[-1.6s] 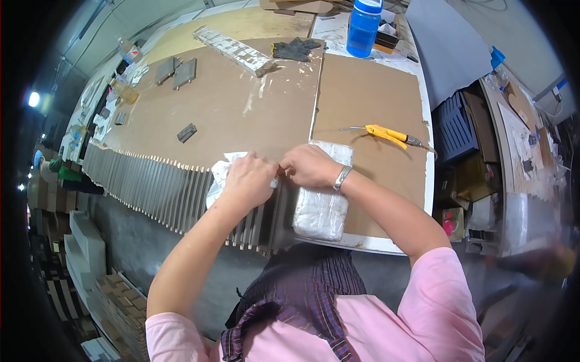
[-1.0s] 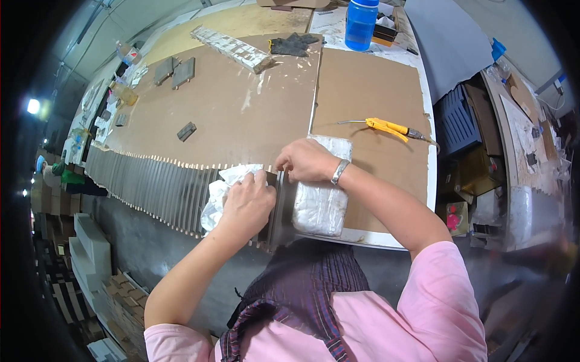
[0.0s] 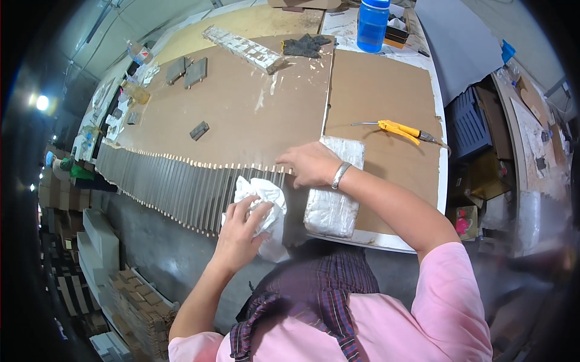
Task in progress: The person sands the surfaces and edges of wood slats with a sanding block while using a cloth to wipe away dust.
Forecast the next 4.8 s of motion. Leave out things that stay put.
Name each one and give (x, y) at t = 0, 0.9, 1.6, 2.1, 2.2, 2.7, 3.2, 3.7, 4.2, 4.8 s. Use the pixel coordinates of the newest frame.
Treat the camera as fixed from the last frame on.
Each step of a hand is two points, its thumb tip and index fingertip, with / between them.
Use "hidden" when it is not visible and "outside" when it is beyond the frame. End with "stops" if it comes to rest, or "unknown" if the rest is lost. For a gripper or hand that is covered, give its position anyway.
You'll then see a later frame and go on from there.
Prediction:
white cloth: (263, 206) (244, 159) (253, 217) (218, 180) (215, 178) (224, 182) (219, 194) stops
left hand: (260, 236)/(269, 205) (233, 162)/(250, 141) (246, 243)/(256, 245) (213, 182)/(227, 178) (211, 188)/(226, 182) (220, 207)/(231, 193) (260, 241)/(263, 236) (251, 247)/(250, 246) (258, 243)/(260, 241) (204, 267)/(203, 267)
right hand: (295, 180)/(283, 161) (298, 188)/(288, 172) (298, 186)/(281, 166) (299, 189)/(284, 169) stops

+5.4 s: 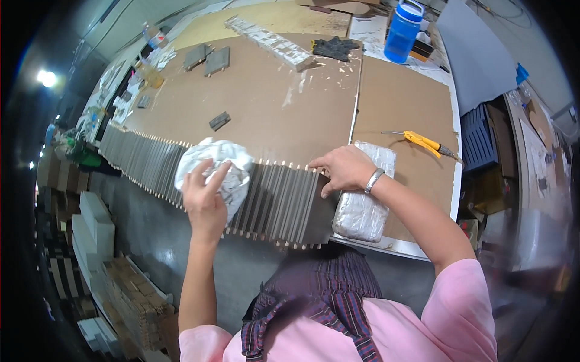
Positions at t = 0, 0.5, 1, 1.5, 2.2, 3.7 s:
white cloth: (217, 172) (255, 144) (255, 163) (226, 161) (188, 209) (158, 168)
left hand: (213, 188)/(228, 164) (265, 168)/(280, 159) (226, 157)/(234, 135) (204, 175)/(214, 141) (181, 229)/(192, 220) (146, 177)/(150, 162)

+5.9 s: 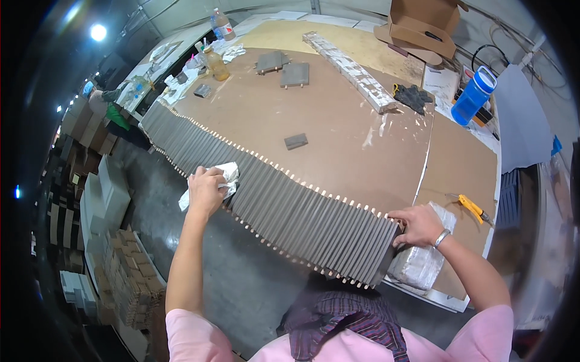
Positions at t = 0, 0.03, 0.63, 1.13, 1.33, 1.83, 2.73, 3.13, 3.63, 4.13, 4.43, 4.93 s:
white cloth: (220, 179) (222, 177) (203, 181) (198, 187) (226, 175) (238, 150) (252, 172) (339, 231) (339, 231) (339, 231) (339, 231) (353, 222)
small gray sanding block: (296, 141) (296, 141) (296, 141) (296, 141) (296, 141) (296, 141) (296, 141) (296, 141) (299, 143) (248, 172) (252, 199) (263, 215)
left hand: (226, 190)/(226, 183) (225, 188)/(226, 181) (205, 184)/(204, 179) (196, 192)/(193, 185) (226, 182)/(226, 173) (231, 150)/(234, 144) (237, 169)/(240, 140) (301, 177)/(304, 163) (290, 146)/(288, 136) (237, 179)/(234, 171) (245, 208)/(239, 200) (251, 222)/(258, 209)
right hand: (394, 244)/(391, 216) (394, 244)/(391, 216) (394, 245)/(391, 217) (395, 244)/(392, 216) (397, 246)/(395, 216) (403, 248)/(410, 224) (405, 250)/(415, 227) (403, 252)/(414, 230) (399, 252)/(411, 230) (398, 249)/(406, 225) (364, 249)/(361, 207) (374, 225)/(363, 203)

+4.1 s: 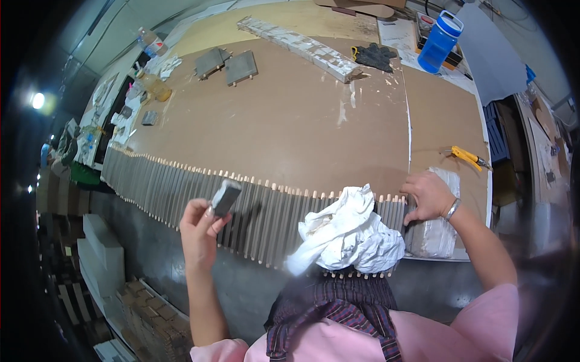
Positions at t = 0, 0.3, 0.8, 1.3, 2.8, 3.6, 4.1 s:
white cloth: (350, 233) (350, 233) (358, 219) (343, 231) (402, 200) stops
small gray sanding block: (225, 198) (239, 224) (257, 238) (257, 216) (249, 196) (233, 222) (261, 240)
left hand: (216, 210)/(210, 203) (236, 235)/(226, 231) (248, 249)/(250, 235) (249, 225)/(252, 211) (257, 210)/(249, 202) (240, 235)/(234, 226) (249, 252)/(249, 241)
right hand: (407, 223)/(407, 195) (377, 242)/(362, 201) (381, 214)/(363, 196) (354, 240)/(355, 223) (415, 208)/(403, 194) stops

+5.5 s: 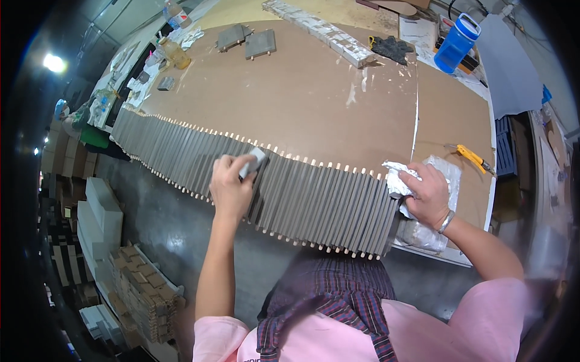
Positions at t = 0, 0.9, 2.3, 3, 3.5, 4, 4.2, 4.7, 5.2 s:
white cloth: (401, 182) (402, 181) (400, 181) (401, 180) (405, 178) (231, 180) (248, 151) (261, 108) (249, 161)
small gray sanding block: (253, 161) (250, 179) (231, 224) (222, 213) (214, 194) (178, 168) (177, 173) (171, 177) (184, 170)
left hand: (250, 174)/(251, 160) (238, 193)/(247, 175) (229, 239)/(231, 225) (228, 224)/(224, 214) (217, 208)/(208, 197) (179, 183)/(171, 171) (177, 186)/(171, 174) (172, 189)/(166, 179) (183, 183)/(176, 170)
right hand: (414, 191)/(403, 176) (413, 191)/(404, 176) (413, 191)/(403, 175) (414, 191)/(405, 175) (419, 188)/(410, 173) (232, 200)/(223, 189) (237, 170)/(233, 166) (249, 122)/(250, 119) (239, 172)/(239, 167)

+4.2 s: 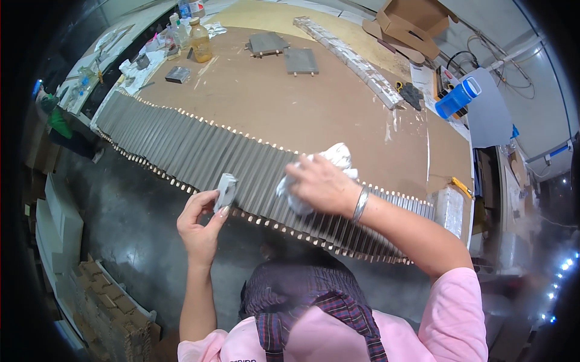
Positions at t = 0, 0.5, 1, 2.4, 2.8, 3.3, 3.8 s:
white cloth: (319, 176) (344, 135) (329, 186) (369, 234) (372, 233) stops
small gray sanding block: (226, 192) (209, 196) (236, 189) (168, 147) (180, 117) (186, 113) (183, 113)
left hand: (224, 209)/(216, 193) (209, 212)/(201, 198) (231, 205)/(225, 189) (168, 160)/(164, 144) (174, 127)/(177, 115) (176, 122)/(182, 114) (180, 123)/(181, 115)
right hand: (304, 194)/(296, 189) (327, 147)/(327, 143) (316, 197)/(314, 192) (379, 243)/(376, 230) (381, 244)/(379, 230) stops

